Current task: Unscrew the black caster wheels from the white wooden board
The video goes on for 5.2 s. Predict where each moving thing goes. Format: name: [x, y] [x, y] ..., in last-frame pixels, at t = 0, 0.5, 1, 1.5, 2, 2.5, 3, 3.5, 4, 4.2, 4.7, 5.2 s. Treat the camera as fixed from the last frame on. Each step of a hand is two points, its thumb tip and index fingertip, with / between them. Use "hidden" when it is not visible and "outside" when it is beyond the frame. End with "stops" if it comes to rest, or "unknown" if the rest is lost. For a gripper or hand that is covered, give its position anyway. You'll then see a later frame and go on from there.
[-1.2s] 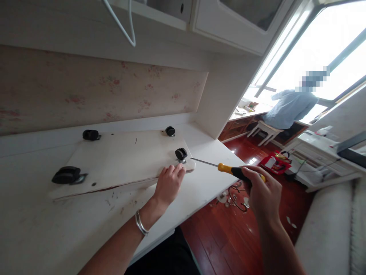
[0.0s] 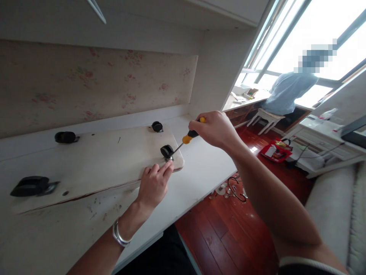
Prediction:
yellow and black screwdriver: [187, 139] [188, 138] [184, 138] [180, 134] [177, 134] [178, 133] [178, 133] [177, 135] [176, 134] [176, 134] [173, 136] [172, 136]
right hand: [192, 125]/[195, 131] [190, 122]/[197, 128] [186, 122]/[192, 127] [174, 116]/[181, 114] [170, 126]/[178, 117] [173, 123]/[186, 122] [168, 118]/[179, 113] [170, 127]/[175, 115] [171, 126]/[183, 119] [169, 126]/[176, 114] [169, 126]/[178, 118] [167, 124]/[180, 120]

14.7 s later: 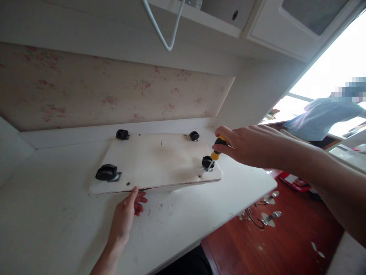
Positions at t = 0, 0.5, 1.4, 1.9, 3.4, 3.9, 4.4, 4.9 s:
left hand: [137, 188]/[144, 194] [138, 189]/[143, 196] [133, 192]/[139, 196] [132, 193]/[138, 198] stops
right hand: [217, 146]/[221, 139] [217, 149]/[218, 142] [220, 154]/[223, 147] [218, 153]/[227, 146] [217, 155]/[229, 148] [220, 156]/[223, 145] [220, 153]/[224, 146] [221, 153]/[231, 144]

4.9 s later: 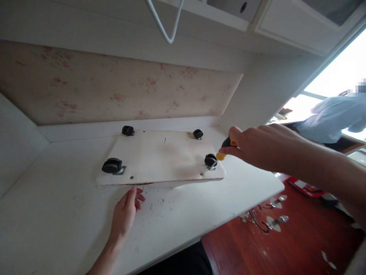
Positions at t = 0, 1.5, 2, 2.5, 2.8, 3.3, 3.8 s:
left hand: [136, 188]/[142, 192] [146, 193]/[148, 195] stops
right hand: [223, 151]/[234, 142] [219, 155]/[230, 145] [222, 157]/[227, 144] [223, 160]/[222, 148] [222, 157]/[226, 144] [222, 154]/[216, 141] [219, 155]/[227, 148]

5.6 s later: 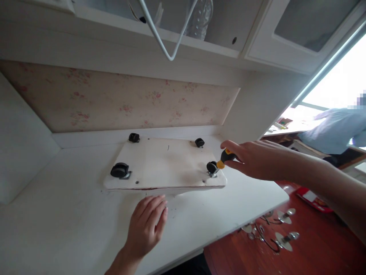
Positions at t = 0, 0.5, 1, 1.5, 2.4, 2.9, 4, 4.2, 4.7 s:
yellow and black screwdriver: [221, 163] [219, 161] [221, 158] [217, 156] [219, 155] [217, 158] [218, 154] [221, 154] [231, 163]
left hand: [163, 210]/[168, 202] [161, 192]/[163, 183] [161, 193]/[163, 183] [162, 191]/[163, 181] stops
right hand: [226, 160]/[225, 153] [224, 157]/[227, 150] [219, 152]/[223, 150] [219, 141]/[225, 147] [227, 145]/[227, 146] [214, 140]/[219, 147] [214, 157]/[216, 155] [224, 147]/[226, 148] [237, 148]/[242, 155]

